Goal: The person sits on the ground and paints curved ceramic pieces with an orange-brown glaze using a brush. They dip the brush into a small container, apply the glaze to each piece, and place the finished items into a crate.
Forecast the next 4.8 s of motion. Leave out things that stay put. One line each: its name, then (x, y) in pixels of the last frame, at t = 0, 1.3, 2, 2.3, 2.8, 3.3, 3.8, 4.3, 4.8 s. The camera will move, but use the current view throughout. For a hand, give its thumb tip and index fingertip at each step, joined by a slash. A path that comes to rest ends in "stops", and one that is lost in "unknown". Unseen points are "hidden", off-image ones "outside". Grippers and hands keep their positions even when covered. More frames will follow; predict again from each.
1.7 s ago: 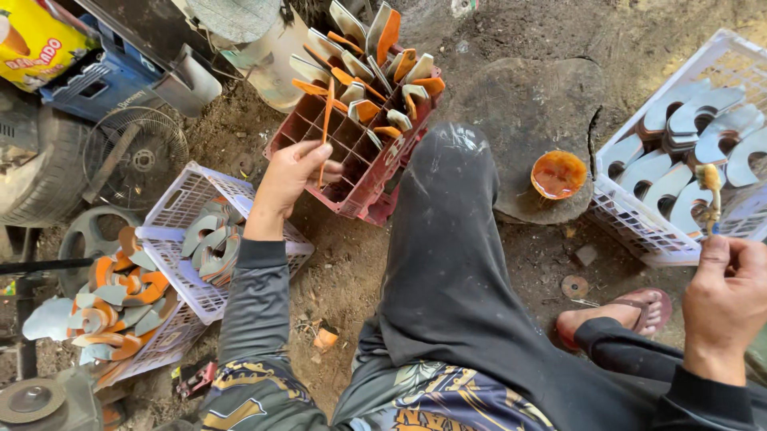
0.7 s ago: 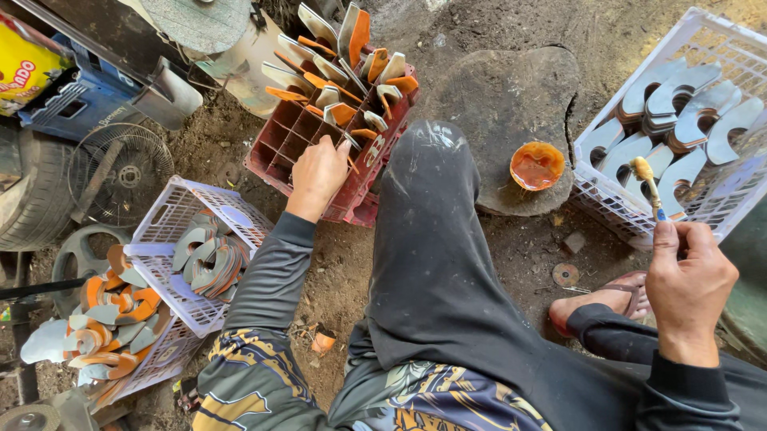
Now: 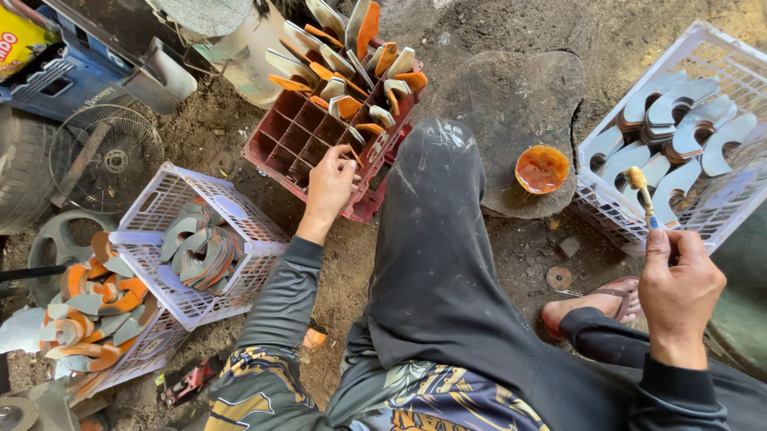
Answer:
left hand: (353, 161)/(348, 145) (362, 165)/(351, 145) (364, 157)/(350, 143) (373, 166)/(348, 141) (372, 161)/(341, 140) (361, 171)/(352, 149) (364, 161)/(350, 144) stops

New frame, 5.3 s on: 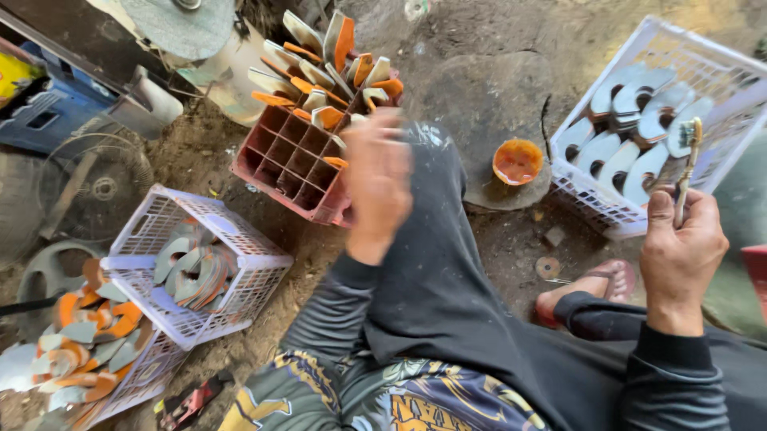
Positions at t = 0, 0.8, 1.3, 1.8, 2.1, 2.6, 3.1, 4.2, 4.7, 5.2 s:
glaze-stained toothbrush: (687, 177) outside outside outside outside outside outside outside outside outside
bunch of curved grey pieces: hidden (711, 61) (658, 71) (657, 83) (661, 81) (666, 83) (663, 87) outside (723, 180) (712, 133)
curved orange piece with dark spots: hidden hidden hidden hidden hidden hidden hidden outside (744, 214) outside
left hand: (399, 144)/(395, 124) (610, 190)/(603, 182) (630, 89)/(622, 91) (628, 101)/(614, 95) (632, 100)/(615, 95) (636, 102)/(622, 96) (633, 105)/(617, 99) (693, 184)/(702, 184) (647, 198)/(651, 194) (644, 166)/(637, 155)
right hand: (659, 188)/(667, 196) outside outside outside outside outside outside outside outside outside

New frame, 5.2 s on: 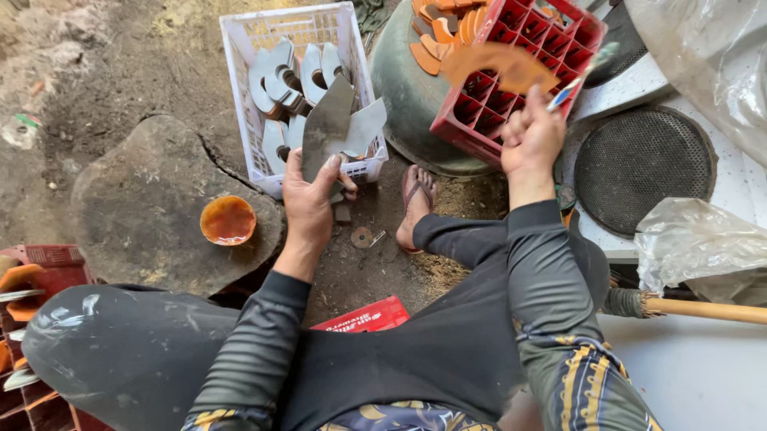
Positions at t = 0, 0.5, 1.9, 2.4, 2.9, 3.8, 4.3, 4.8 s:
glaze-stained toothbrush: (575, 81) (539, 126) (441, 139) (411, 159) (414, 156) (420, 139) (413, 141) (411, 140)
bunch of curved grey pieces: (332, 132) (370, 166) (380, 193) (374, 202) (373, 200) (390, 204) (381, 203) (381, 204)
curved orange piece with dark spots: (500, 63) (497, 102) stops
left hand: (333, 169)/(325, 162) (369, 188)/(365, 169) (307, 212)/(316, 203) (368, 221)/(370, 201) (370, 220)/(354, 200) (390, 254)/(392, 230) (374, 248)/(363, 221) (374, 252)/(359, 223)
right hand: (537, 91)/(537, 98) (518, 112)/(519, 125) (414, 176)/(419, 170) (393, 188)/(389, 184) (398, 186)/(406, 196) (418, 171)/(394, 170) (404, 177)/(396, 177) (399, 174)/(397, 178)

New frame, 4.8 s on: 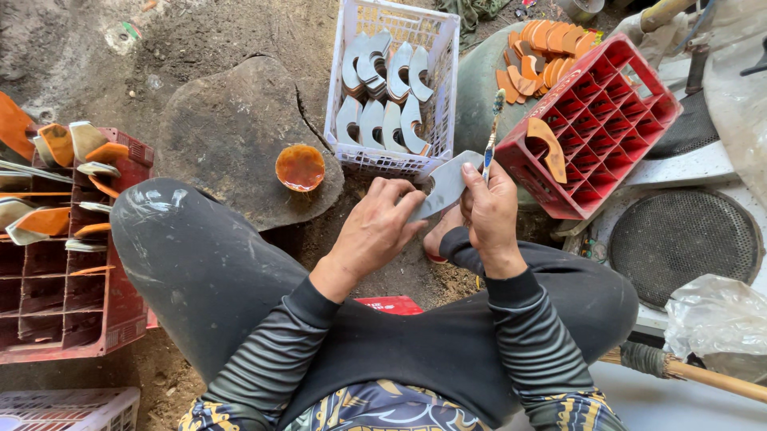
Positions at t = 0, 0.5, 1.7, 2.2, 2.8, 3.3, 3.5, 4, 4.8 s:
glaze-stained toothbrush: (493, 139) (473, 129) (314, 169) (340, 157) (322, 148) (325, 162) (327, 153) stops
bunch of curved grey pieces: (443, 186) (382, 161) (230, 117) (241, 118) (221, 138) (206, 142) (207, 143) (228, 133) (232, 171)
left hand: (422, 226)/(421, 194) (362, 199)/(356, 174) (246, 160)/(223, 143) (250, 169)/(225, 149) (234, 184)/(210, 165) (223, 188)/(196, 171) (222, 189)/(196, 173) (242, 191)/(209, 168) (246, 213)/(220, 198)
right hand: (468, 165)/(464, 169) (468, 154)/(462, 161) (328, 178)/(339, 176) (358, 154)/(367, 160) (348, 147)/(359, 152) (341, 159)/(355, 161) (347, 159)/(359, 157) (337, 161)/(349, 156) (347, 160)/(351, 166)

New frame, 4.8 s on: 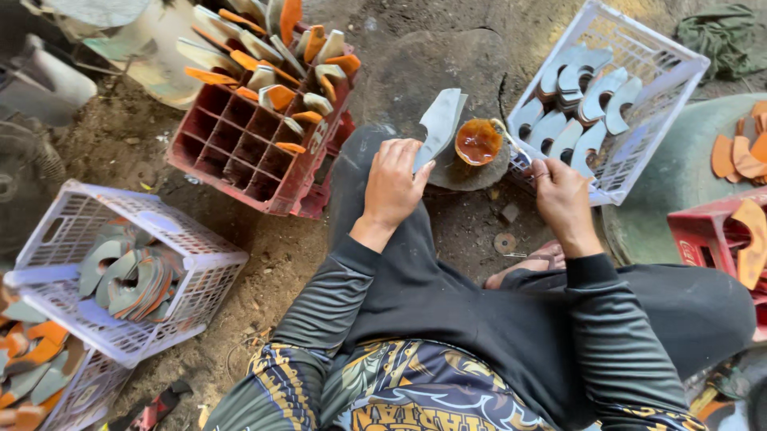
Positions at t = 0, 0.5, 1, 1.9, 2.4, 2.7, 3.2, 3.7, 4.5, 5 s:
glaze-stained toothbrush: (519, 148) (535, 146) (516, 161) (526, 162) (497, 184) (510, 168) (484, 197) (527, 164) (509, 172) (472, 197)
bunch of curved grey pieces: (440, 125) (437, 122) (438, 128) (477, 149) (475, 156) (475, 168) (467, 155) (476, 162) (482, 172) (470, 157)
left hand: (430, 164)/(418, 143) (429, 162)/(417, 141) (429, 162)/(419, 140) (453, 185)/(455, 158) (449, 193)/(452, 169) (449, 200)/(454, 176) (440, 193)/(443, 168) (446, 199)/(450, 173) (451, 202)/(457, 176) (443, 195)/(446, 171)
right hand: (534, 162)/(531, 169) (547, 167)/(541, 176) (534, 173)/(530, 182) (529, 182)/(532, 184) (518, 191)/(522, 194) (525, 181)/(528, 184) (497, 210)/(503, 211) (536, 184)/(539, 188) (509, 190)/(515, 195) (485, 218)/(491, 220)

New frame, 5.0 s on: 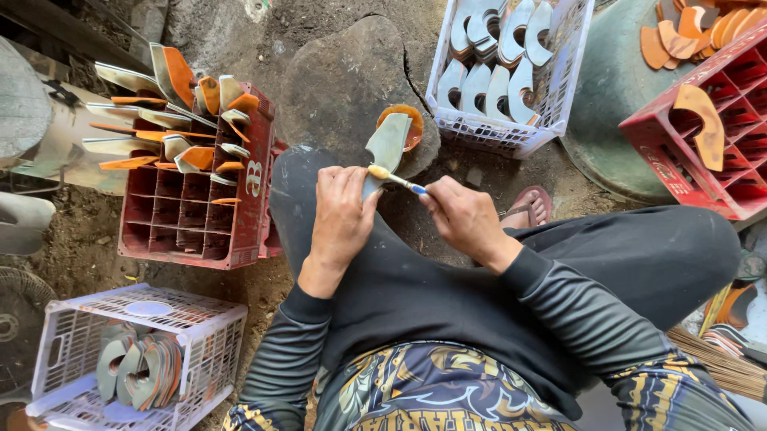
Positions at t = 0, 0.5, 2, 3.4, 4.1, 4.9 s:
glaze-stained toothbrush: (405, 184) (442, 114) (427, 126) (435, 130) (407, 168) (398, 166)
bunch of curved grey pieces: (386, 148) (357, 145) (356, 155) (365, 156) (365, 159) (372, 160)
left hand: (377, 195)/(368, 172) (355, 188)/(362, 176) (333, 173)/(357, 174) (341, 170)/(367, 175) stops
right hand: (425, 199)/(433, 198) (456, 126)/(464, 125) (447, 144)/(452, 150) (438, 154)/(446, 157) (426, 171)/(435, 172) (418, 172)/(428, 173)

